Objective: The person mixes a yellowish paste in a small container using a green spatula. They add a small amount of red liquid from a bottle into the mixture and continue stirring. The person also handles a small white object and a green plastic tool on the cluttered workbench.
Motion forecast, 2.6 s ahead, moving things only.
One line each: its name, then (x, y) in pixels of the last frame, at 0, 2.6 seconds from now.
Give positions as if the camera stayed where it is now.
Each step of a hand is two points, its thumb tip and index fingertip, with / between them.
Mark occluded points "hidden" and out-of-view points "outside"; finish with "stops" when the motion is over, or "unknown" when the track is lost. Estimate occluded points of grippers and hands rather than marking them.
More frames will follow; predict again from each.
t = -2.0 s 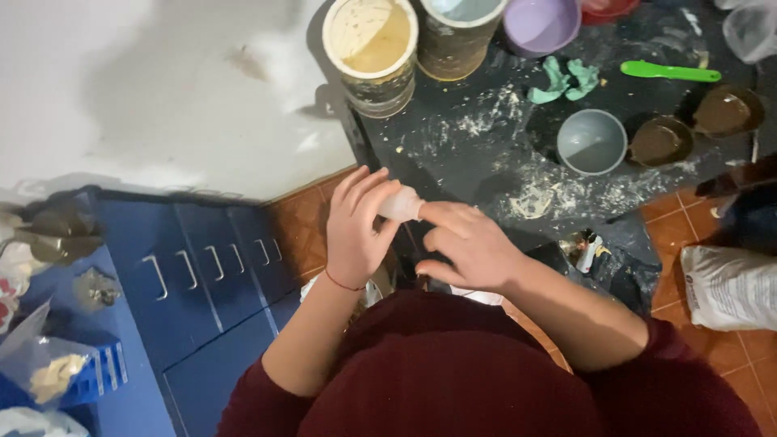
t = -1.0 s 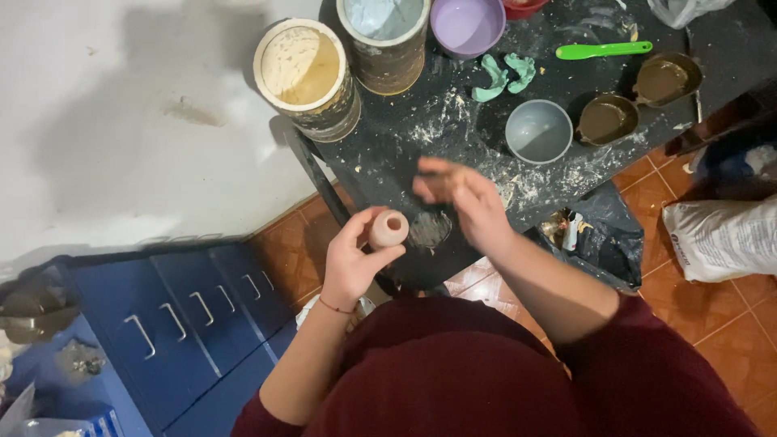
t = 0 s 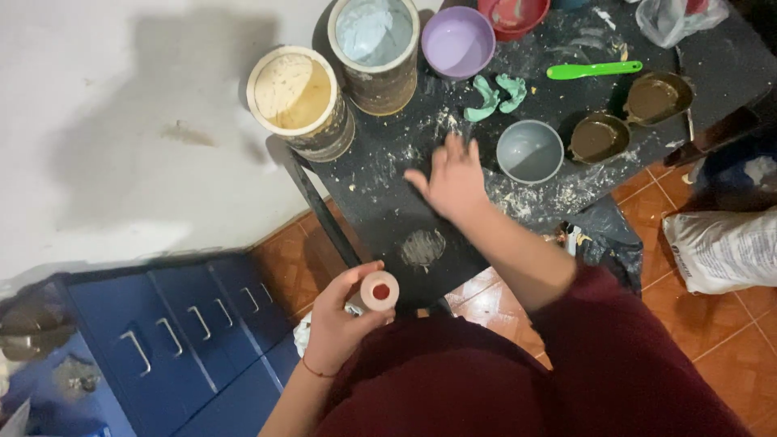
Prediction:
small whitish plastic bottle: (378, 291) outside
left hand: (392, 315)/(379, 268) outside
right hand: (402, 180)/(434, 152) (328, 312)/(299, 323)

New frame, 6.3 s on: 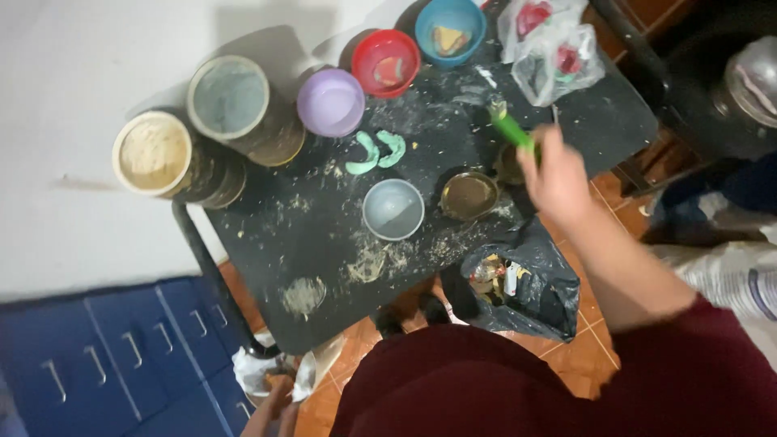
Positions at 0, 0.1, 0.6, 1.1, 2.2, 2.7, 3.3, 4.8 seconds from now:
green plastic spatula: (516, 134) (503, 217) (545, 245) (584, 271) (513, 237) (334, 278) (362, 276) (341, 278)
small grey mixing bowl: (393, 210) (393, 210) (412, 210) (417, 230) (365, 265) stops
tall canister of yellow powder: (176, 159) (176, 159) (176, 159) (176, 159) (295, 300) (312, 309) (314, 300) (319, 299)
right hand: (516, 157)/(531, 146) (516, 221)/(526, 213) (570, 328)/(577, 317) (580, 297)/(593, 284) (542, 263)/(550, 242) (356, 289)/(342, 276) (369, 270)/(365, 270) (370, 291)/(355, 285)

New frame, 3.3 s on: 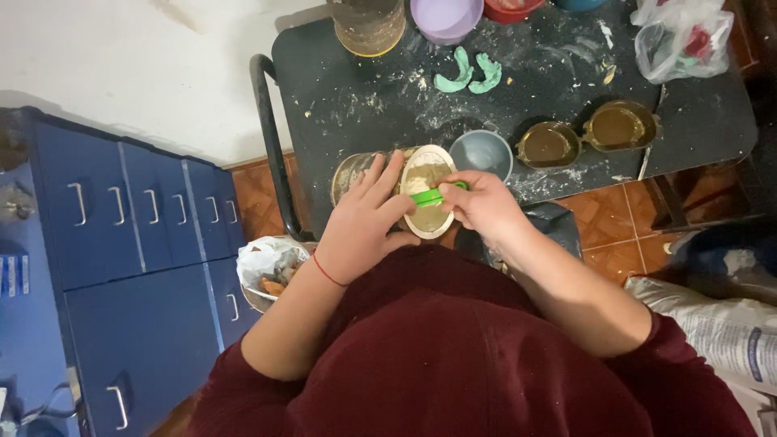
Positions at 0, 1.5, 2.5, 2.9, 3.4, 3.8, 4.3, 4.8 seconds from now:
green plastic spatula: (432, 194) (422, 184) (457, 191) (526, 156) (500, 180) (443, 203) (448, 199) (532, 154)
tall canister of yellow powder: (401, 191) (406, 191) (404, 185) (406, 169) (414, 177) (404, 188) (406, 185) (402, 174)
left hand: (414, 244)/(407, 208) (420, 243)/(411, 208) (423, 236)/(414, 203) (416, 217)/(400, 181) (426, 227)/(413, 194) (430, 245)/(428, 208) (423, 236)/(413, 203) (414, 222)/(397, 187)
right hand: (442, 189)/(436, 190) (446, 206)/(434, 195) (482, 185)/(471, 184) (548, 164)/(543, 153) (505, 187)/(501, 171) (437, 210)/(428, 198) (470, 193)/(459, 190) (558, 156)/(552, 150)

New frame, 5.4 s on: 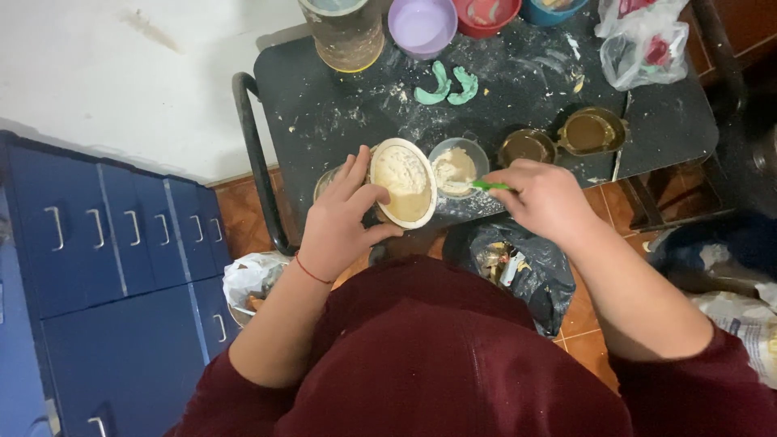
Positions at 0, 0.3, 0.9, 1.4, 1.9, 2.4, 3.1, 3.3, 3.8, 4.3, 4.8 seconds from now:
green plastic spatula: (481, 185) (502, 161) (426, 216) (434, 201) (510, 148) (483, 172) (418, 204) (427, 203) (437, 192) (486, 158) (476, 166)
tall canister of yellow powder: (384, 187) (384, 188) (384, 205) (386, 195) (378, 176) (376, 179) (378, 192) (377, 191) (382, 190) (376, 175) (377, 179)
left hand: (397, 232)/(379, 199) (398, 234)/(379, 204) (413, 258)/(411, 222) (414, 243)/(400, 215) (391, 222)/(371, 187) (391, 226)/(371, 192) (413, 240)/(406, 208) (412, 240)/(405, 207) (415, 237)/(402, 207) (395, 219)/(373, 185) (395, 224)/(375, 191)
right hand: (493, 190)/(488, 178) (529, 160)/(523, 147) (418, 223)/(410, 214) (455, 195)/(445, 191) (539, 145)/(531, 140) (491, 181)/(483, 166) (414, 208)/(403, 199) (415, 211)/(406, 207) (463, 187)/(452, 184) (500, 159)/(495, 152) (490, 173)/(487, 160)

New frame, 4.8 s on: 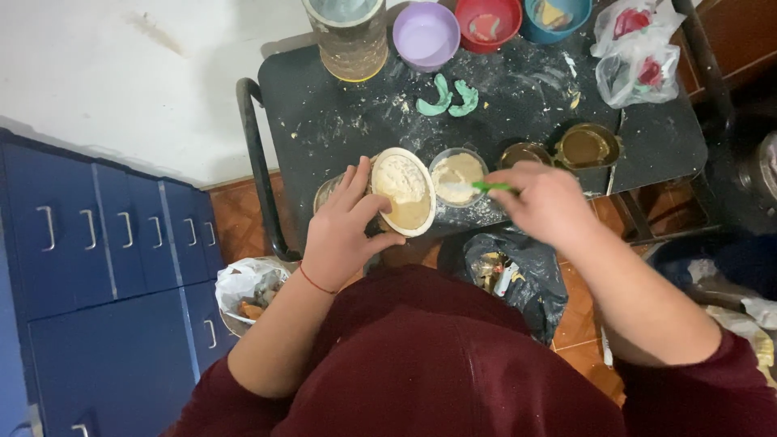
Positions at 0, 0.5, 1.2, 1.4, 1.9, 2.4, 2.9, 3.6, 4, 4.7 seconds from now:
green plastic spatula: (481, 186) (483, 179) (445, 203) stops
small grey mixing bowl: (458, 177) (458, 177) (458, 177) (458, 177) (458, 177) (422, 177) (442, 180) stops
tall canister of yellow powder: (382, 195) (380, 195) (233, 53) (233, 21) (245, 44) stops
red bowl holding a denture: (488, 21) (488, 21) (488, 21) (488, 21) (470, 14) (502, 91) (506, 165) (510, 161) (511, 160) (502, 91)
left hand: (400, 241)/(381, 208) (395, 242)/(377, 208) (253, 99)/(217, 84) (253, 63)/(219, 48) (307, 136)/(279, 99) (391, 187)/(395, 167) (396, 202)/(398, 177) (402, 225)/(401, 195) (406, 228)/(401, 196) (394, 226)/(390, 194)
right hand: (493, 192)/(490, 180) (494, 182)/(494, 172) (473, 164)/(469, 181) (481, 92)/(489, 76) (466, 57)/(479, 49) (505, 144)/(529, 127) (507, 209)/(529, 196) (514, 206)/(536, 191) (515, 205)/(538, 191) (505, 133)/(521, 125)

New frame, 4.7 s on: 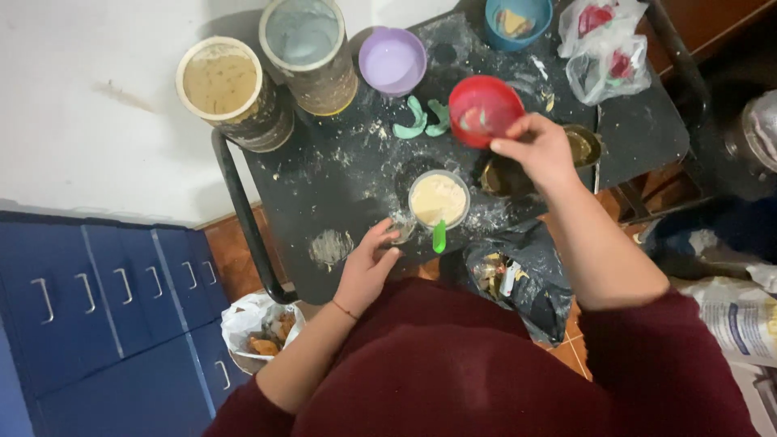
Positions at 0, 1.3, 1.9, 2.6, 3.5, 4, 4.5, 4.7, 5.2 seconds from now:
green plastic spatula: (439, 232) (455, 224) (474, 222) (459, 210) (469, 207) (464, 214) (460, 210) (454, 187) (462, 183)
red bowl holding a denture: (486, 112) (450, 76) stops
left hand: (396, 253)/(389, 222) (445, 243)/(423, 168) (440, 250)/(428, 177) (441, 237)/(430, 184) (442, 235)/(431, 186) (442, 238)/(430, 179) (441, 234)/(430, 181) (441, 238)/(429, 178) (441, 229)/(431, 183)
right hand: (495, 148)/(510, 139) (441, 235)/(447, 217) (462, 230)/(456, 218) (449, 219)/(443, 213) (456, 217)/(452, 209) (454, 220)/(451, 213) (449, 217)/(444, 210) (445, 200)/(437, 191) (451, 198)/(443, 190)

